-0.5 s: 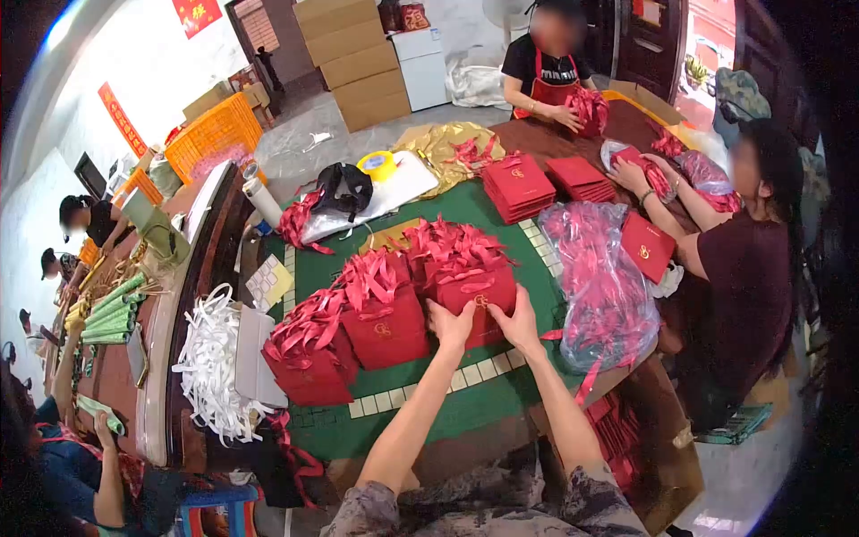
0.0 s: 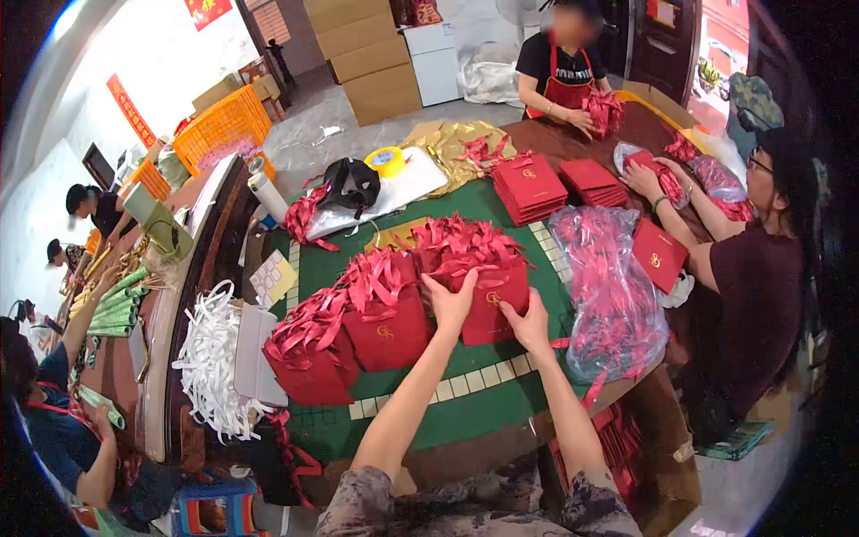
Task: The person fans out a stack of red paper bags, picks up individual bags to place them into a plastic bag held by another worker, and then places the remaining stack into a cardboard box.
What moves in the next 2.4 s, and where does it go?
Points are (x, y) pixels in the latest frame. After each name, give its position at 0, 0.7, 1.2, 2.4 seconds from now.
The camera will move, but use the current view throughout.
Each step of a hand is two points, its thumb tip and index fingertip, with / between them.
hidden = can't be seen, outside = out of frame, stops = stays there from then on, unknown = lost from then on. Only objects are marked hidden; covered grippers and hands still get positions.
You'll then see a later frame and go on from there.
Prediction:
stack of red paper bags with ribbon handles: (489, 295) (493, 285) (493, 284) (510, 324)
left hand: (476, 275)/(421, 273) (476, 258)/(427, 269) (450, 251)/(427, 268) (448, 497)/(455, 489)
right hand: (502, 303)/(521, 287) (507, 294)/(527, 276) (505, 293)/(522, 275) (542, 533)/(545, 531)

